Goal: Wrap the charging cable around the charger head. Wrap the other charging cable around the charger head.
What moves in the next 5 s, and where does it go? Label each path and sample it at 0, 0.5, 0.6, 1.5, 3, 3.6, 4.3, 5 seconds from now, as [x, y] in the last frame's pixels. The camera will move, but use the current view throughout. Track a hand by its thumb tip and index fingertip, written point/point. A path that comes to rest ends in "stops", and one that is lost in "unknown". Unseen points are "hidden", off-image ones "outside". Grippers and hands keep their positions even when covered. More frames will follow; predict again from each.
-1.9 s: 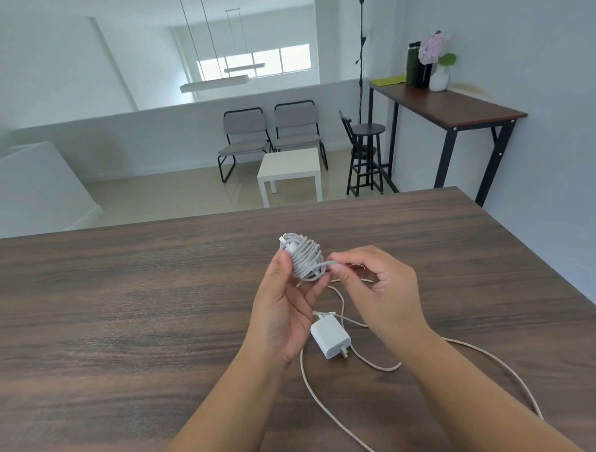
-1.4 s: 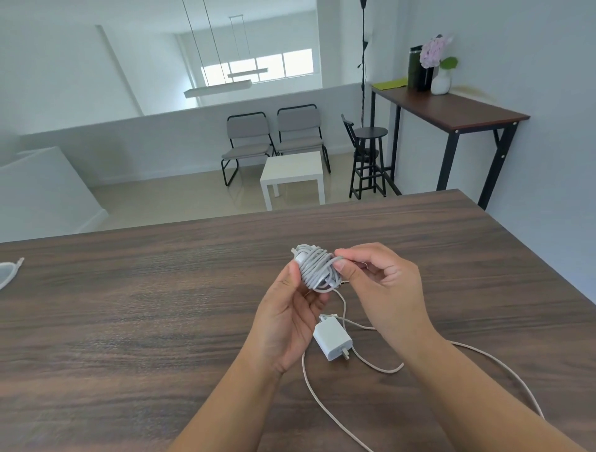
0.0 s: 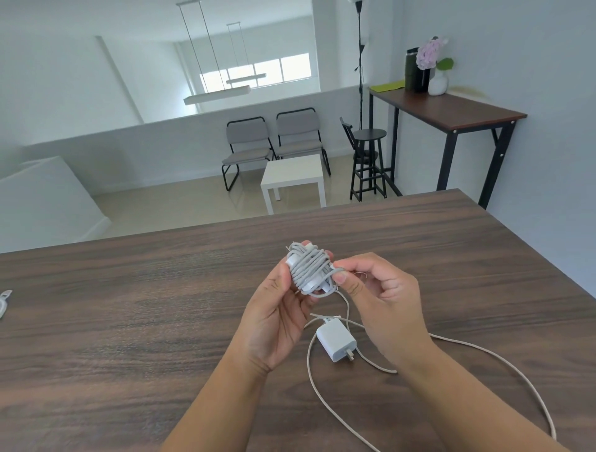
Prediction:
white charger with cable: [310, 268] [307, 278] [306, 279] [296, 298] [317, 327] [325, 327] [278, 328] [241, 344]
left hand: [295, 260]/[317, 246] [288, 262]/[322, 255] [287, 262]/[321, 254] [282, 284]/[310, 260] [311, 311]/[336, 292] [313, 309]/[338, 295] [299, 337]/[274, 303] [282, 340]/[257, 325]
right hand: [335, 274]/[335, 265] [330, 285]/[326, 279] [328, 287]/[325, 277] [326, 291]/[323, 284] [346, 319]/[346, 307] [344, 310]/[345, 302] [309, 315]/[298, 304] [344, 307]/[332, 297]

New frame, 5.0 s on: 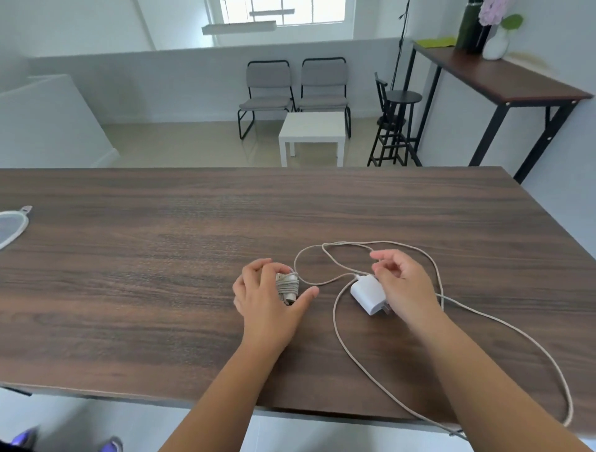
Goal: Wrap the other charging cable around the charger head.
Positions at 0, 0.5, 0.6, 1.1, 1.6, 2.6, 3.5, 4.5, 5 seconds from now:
white charger with cable: [287, 287] [300, 289] stops
white charger with cable: [370, 294] [370, 296] [372, 297] [374, 308] [395, 261] [373, 231] [396, 240] [333, 178] [358, 183]
left hand: [315, 290]/[289, 273] [375, 290]/[365, 291] [384, 298]/[371, 289] [381, 326]/[375, 295] [394, 258]/[400, 239] [371, 235]/[373, 211] [393, 243]/[394, 209] [326, 179]/[317, 165] [351, 184]/[340, 170]
right hand: [380, 268]/[369, 257] [383, 308]/[378, 285] [389, 310]/[384, 277] [408, 295]/[392, 268] [368, 258]/[350, 261] [404, 244]/[405, 256] [398, 228]/[381, 225] [448, 217]/[440, 226] [402, 216]/[408, 183]

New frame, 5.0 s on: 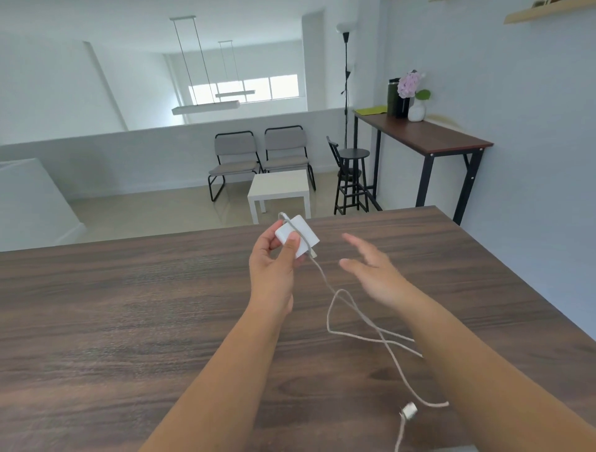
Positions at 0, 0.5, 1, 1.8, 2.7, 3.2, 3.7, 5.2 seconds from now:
white charger with cable: [297, 236] [292, 234] [315, 258] [330, 280] [271, 213] [248, 210] [294, 211] [325, 279]
left hand: [293, 236]/[284, 226] [294, 232]/[282, 216] [320, 254]/[314, 230] [322, 275]/[319, 244] [264, 214]/[269, 205] [246, 211]/[244, 202] [288, 211]/[288, 203] [323, 277]/[320, 259]
right hand: [340, 258]/[343, 230] [317, 288]/[314, 301] [332, 255]/[332, 257] [337, 258]/[333, 259] [394, 301]/[378, 295] [411, 294]/[399, 284] [322, 266]/[313, 267] [341, 246]/[337, 245]

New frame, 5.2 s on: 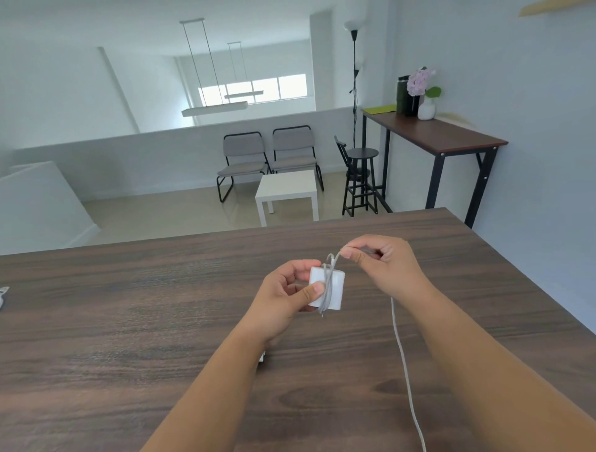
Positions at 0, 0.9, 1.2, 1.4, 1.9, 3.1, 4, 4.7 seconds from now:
white charger with cable: [327, 288] [308, 253] [309, 244] [312, 238] [288, 232] [313, 261] [323, 272] [299, 245]
left hand: [324, 286]/[322, 267] [302, 253]/[297, 239] [304, 243]/[300, 234] [307, 238]/[303, 230] [283, 231]/[275, 224] [312, 258]/[303, 242] [316, 266]/[322, 250] [293, 247]/[287, 239]
right hand: [344, 253]/[340, 252] [326, 284]/[335, 298] [330, 298]/[320, 297] [328, 290]/[329, 286] [360, 273]/[349, 286] [329, 273]/[333, 281] [332, 254]/[324, 260] [315, 301]/[307, 299]

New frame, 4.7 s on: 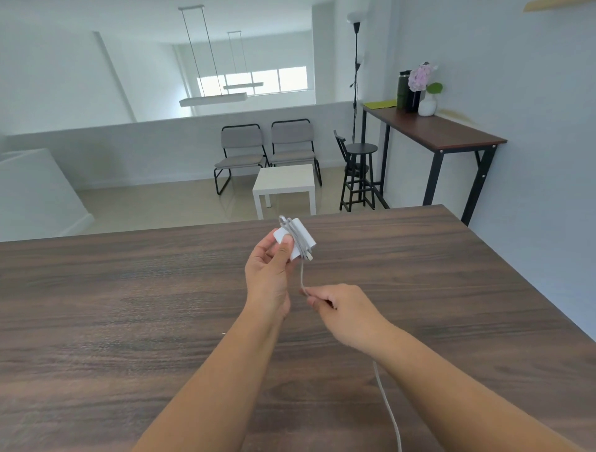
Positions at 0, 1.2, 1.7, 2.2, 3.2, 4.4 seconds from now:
white charger with cable: [294, 239] [307, 250] [326, 270] [311, 253] [329, 274] [338, 281]
left hand: [289, 240]/[283, 232] [307, 248]/[301, 238] [321, 276]/[317, 248] [307, 261]/[298, 241] [318, 280]/[319, 256] [331, 287]/[331, 257]
right hand: [310, 295]/[301, 292] [327, 239]/[329, 239] [330, 249]/[330, 247] [317, 279]/[313, 280] [333, 264]/[332, 264] [342, 259]/[338, 267]

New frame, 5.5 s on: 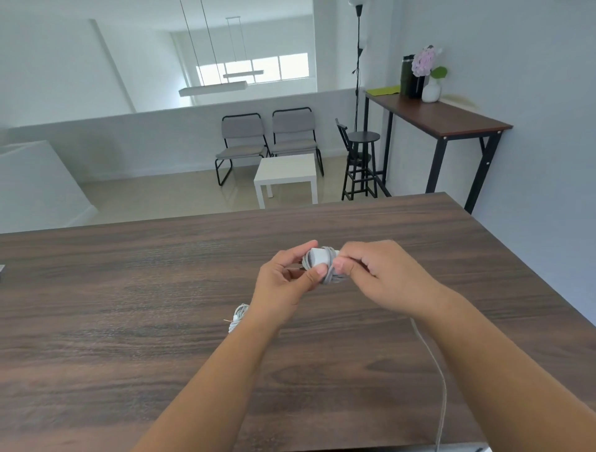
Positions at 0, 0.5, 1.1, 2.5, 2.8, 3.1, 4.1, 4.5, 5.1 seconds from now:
white charger with cable: [323, 264] [343, 283] [335, 263] [338, 278] [342, 282] [340, 270] [317, 259] [333, 280] [337, 302]
left hand: [325, 268]/[317, 244] [332, 285]/[337, 257] [323, 261]/[327, 244] [326, 279]/[330, 253] [330, 281]/[337, 255] [323, 272]/[328, 248] [310, 264]/[301, 248] [331, 286]/[326, 261] [326, 302]/[328, 280]
right hand: [335, 260]/[341, 273] [338, 250]/[349, 267] [340, 273]/[344, 289] [329, 244]/[346, 270] [332, 250]/[333, 275] [337, 275]/[328, 279] [319, 284]/[337, 295] [334, 253]/[354, 267] [327, 263]/[345, 279]

